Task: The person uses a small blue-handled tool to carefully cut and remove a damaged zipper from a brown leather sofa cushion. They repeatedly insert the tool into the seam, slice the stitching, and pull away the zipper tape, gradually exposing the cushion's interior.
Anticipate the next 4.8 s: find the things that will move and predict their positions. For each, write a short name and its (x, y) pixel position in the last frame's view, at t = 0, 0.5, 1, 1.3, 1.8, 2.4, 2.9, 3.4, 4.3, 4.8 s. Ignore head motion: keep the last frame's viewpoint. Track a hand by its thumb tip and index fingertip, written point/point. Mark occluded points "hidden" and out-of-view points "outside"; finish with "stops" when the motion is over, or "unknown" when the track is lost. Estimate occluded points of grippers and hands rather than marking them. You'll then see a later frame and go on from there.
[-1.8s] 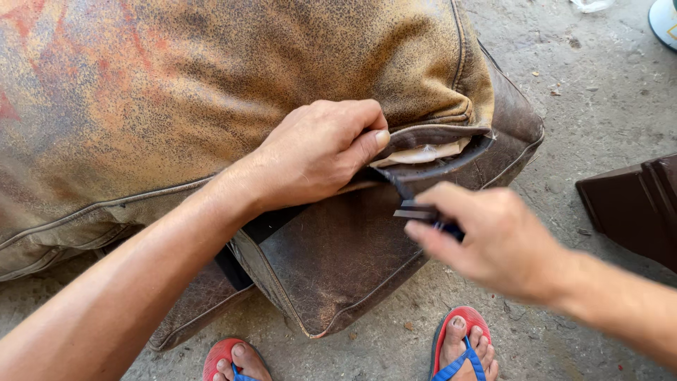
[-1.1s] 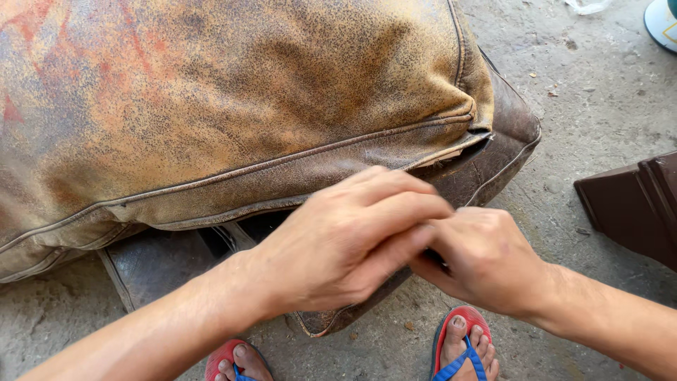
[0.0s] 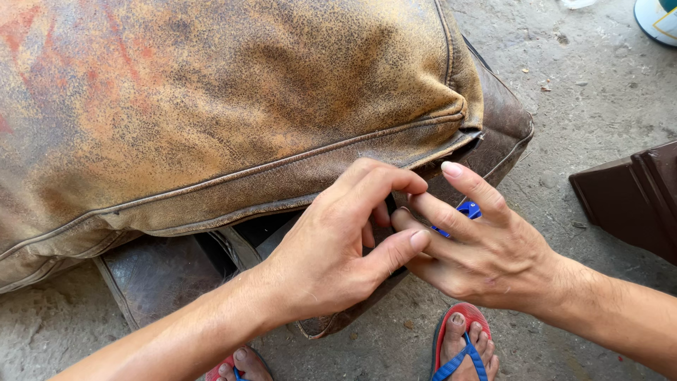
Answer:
blue-handled thread snips: (457, 217) (451, 214) hidden hidden hidden hidden hidden hidden hidden (390, 263)
left hand: (420, 241)/(419, 190) (430, 236)/(436, 204) (424, 239)/(402, 214) (409, 244)/(405, 218) (404, 241)/(394, 217) (404, 233)/(389, 214) (383, 228)/(389, 208) (406, 232)/(382, 212) (408, 197)/(401, 197) (401, 196)/(397, 180)
right hand: (417, 257)/(410, 245) (428, 263)/(421, 255) (425, 273)/(414, 259) (424, 270)/(416, 256) (414, 267)/(405, 253) (414, 263)/(405, 251) (411, 263)/(398, 246) (404, 259)/(400, 247) (403, 266)/(394, 250) (403, 265)/(408, 251)

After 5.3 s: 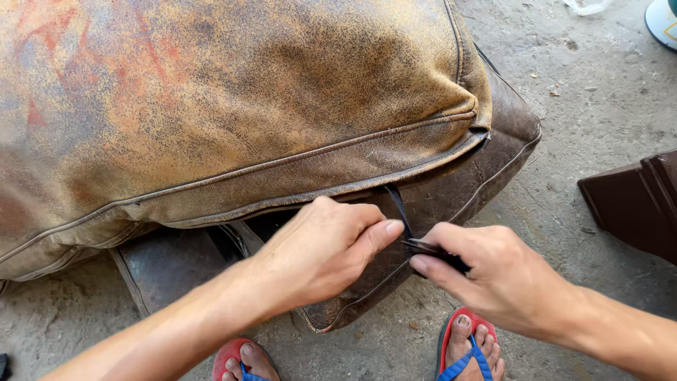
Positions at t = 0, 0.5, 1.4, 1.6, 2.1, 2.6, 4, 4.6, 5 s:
blue-handled thread snips: (439, 252) (453, 207) (406, 200) (409, 200) (423, 202) (439, 186) (446, 137) (440, 132) (436, 134)
black zipper strip: (403, 220) (373, 251) (370, 245) (372, 245) (425, 241) (448, 214) (414, 85) (407, 81) (396, 71)
worn tan-brown leather cushion: (224, 106) (224, 106) (224, 106) (224, 106) (224, 106) (245, 115) (227, 109) (234, 105) (232, 105)
left hand: (400, 224)/(372, 241) (382, 206)/(382, 218) (376, 221)/(374, 232) (378, 220)/(377, 233) (411, 250)/(397, 251) (401, 199)/(400, 165) (416, 110)/(409, 121) (404, 103)/(409, 110) (393, 89)/(385, 106)
right hand: (417, 267)/(425, 253) (438, 228)/(436, 194) (404, 212)/(406, 191) (404, 212)/(406, 191) (409, 205)/(413, 186) (441, 197)/(426, 172) (422, 149)/(444, 128) (419, 144)/(446, 121) (418, 147)/(427, 125)

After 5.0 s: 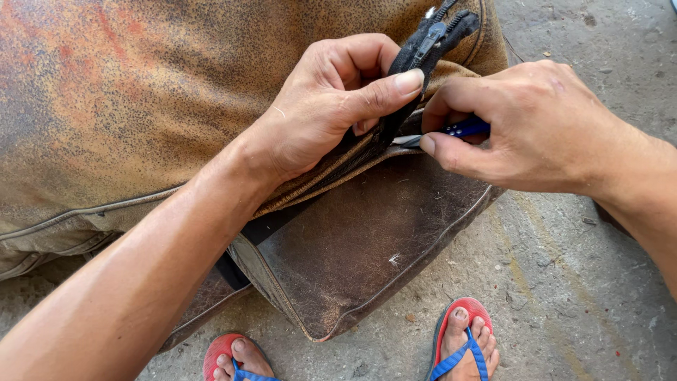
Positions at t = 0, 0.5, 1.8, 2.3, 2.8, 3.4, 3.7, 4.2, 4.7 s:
blue-handled thread snips: (453, 131) (439, 123) (427, 129) (421, 136) (425, 152) (418, 151) (413, 154) (411, 152) (407, 150)
black zipper strip: (418, 59) (410, 57) (402, 56) (403, 56) (418, 68) (388, 55) (374, 56) (356, 53) (348, 46)
worn tan-brown leather cushion: (224, 93) (211, 96) (208, 99) (205, 99) (203, 98) (209, 94) (209, 95) (201, 98) (196, 95)
left hand: (414, 81)/(401, 99) (408, 82)/(403, 96) (400, 76)/(392, 91) (401, 77)/(387, 92) (430, 90)/(424, 104) (395, 73)/(366, 82) (380, 75)/(354, 92) (365, 66)/(347, 97) (356, 63)/(344, 95)
right hand: (432, 145)/(442, 120) (420, 139)/(441, 113) (406, 143)/(426, 119) (396, 152)/(428, 132) (400, 168)/(422, 148) (391, 167)/(408, 144) (389, 169)/(406, 148) (385, 167)/(408, 144) (382, 169)/(394, 142)

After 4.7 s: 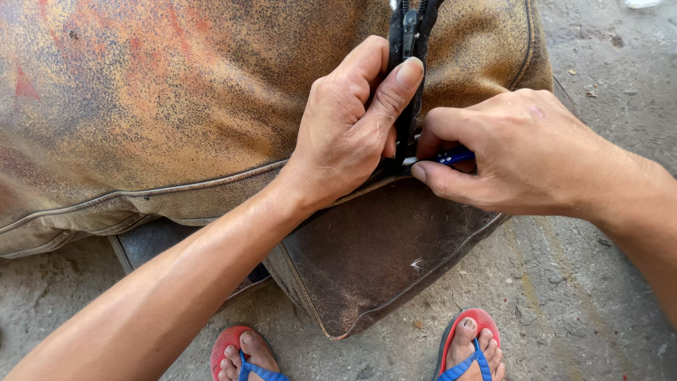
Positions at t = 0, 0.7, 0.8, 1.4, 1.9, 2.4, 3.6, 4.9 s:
blue-handled thread snips: (446, 159) (446, 149) (445, 149) (443, 154) (440, 155) (435, 158) (429, 161) (423, 170)
black zipper strip: (407, 53) (409, 54) (405, 54) (396, 56) (391, 46) stops
left hand: (415, 70)/(394, 99) (419, 70)/(391, 103) (415, 71)/(391, 101) (405, 74)/(385, 104) (398, 63)/(382, 96) stops
right hand: (420, 176)/(433, 149) (415, 168)/(427, 150) (412, 170)/(428, 152) (418, 173)/(437, 151) (415, 172)/(432, 144) (406, 170)/(426, 145) (404, 174)/(421, 147) (400, 181)/(416, 152)

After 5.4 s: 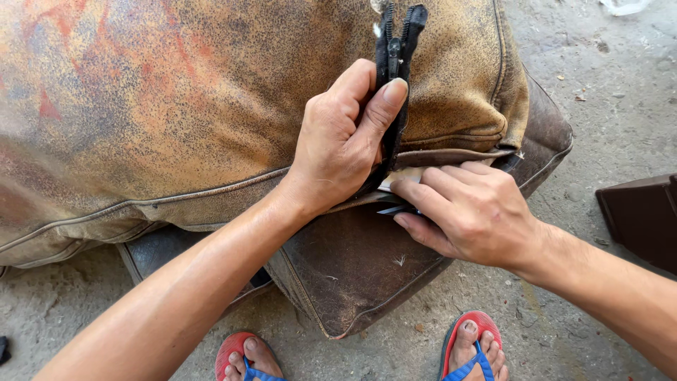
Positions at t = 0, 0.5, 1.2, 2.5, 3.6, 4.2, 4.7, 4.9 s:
blue-handled thread snips: (407, 205) (410, 201) (462, 120) (483, 125) (494, 108) (456, 185) (447, 201) (428, 211)
black zipper strip: (394, 72) (425, 88) (489, 45) (558, 65) (464, 101) (441, 144) (425, 169) (412, 179)
worn tan-brown leather cushion: (245, 97) (245, 99) (225, 89) (237, 81) (247, 79) stops
left hand: (401, 86)/(378, 111) (437, 101)/(405, 105) (406, 139)/(386, 121) (415, 120)/(394, 111) (438, 102)/(426, 98) (432, 99)/(421, 95) (416, 124)/(442, 119) (407, 138)/(432, 134)
right hand: (398, 218)/(398, 184) (416, 193)/(396, 173) (447, 108)/(453, 94) (474, 116)/(478, 101) (485, 115)/(489, 69) (444, 186)/(463, 174) (415, 206)/(428, 204) (399, 218)/(415, 204)

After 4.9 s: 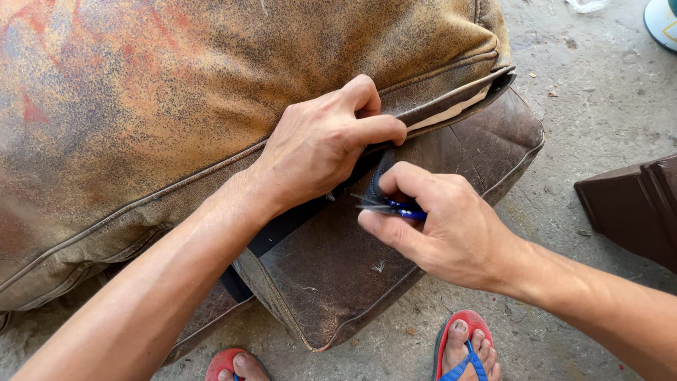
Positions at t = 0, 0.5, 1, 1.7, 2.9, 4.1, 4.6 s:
blue-handled thread snips: (398, 210) (433, 123) (441, 110) (403, 122) (381, 117) (359, 121) (363, 125)
black zipper strip: (380, 180) (379, 225) (341, 168) (315, 150) (297, 150) (282, 158) (278, 164)
worn tan-brown leather cushion: (216, 101) (218, 105) (215, 105) (212, 113) (211, 111) (207, 113) (210, 108)
left hand: (374, 143)/(395, 137) (368, 170)/(392, 145) (365, 124)/(362, 111) (354, 113)/(348, 108) (345, 116)/(341, 107) (326, 130)/(326, 115) (309, 141)/(310, 129)
right hand: (369, 218)/(385, 204) (445, 125)/(428, 128) (422, 105)/(423, 92) (389, 126)/(403, 111) (380, 109)/(396, 112) (369, 127)/(358, 100) (370, 133)/(363, 114)

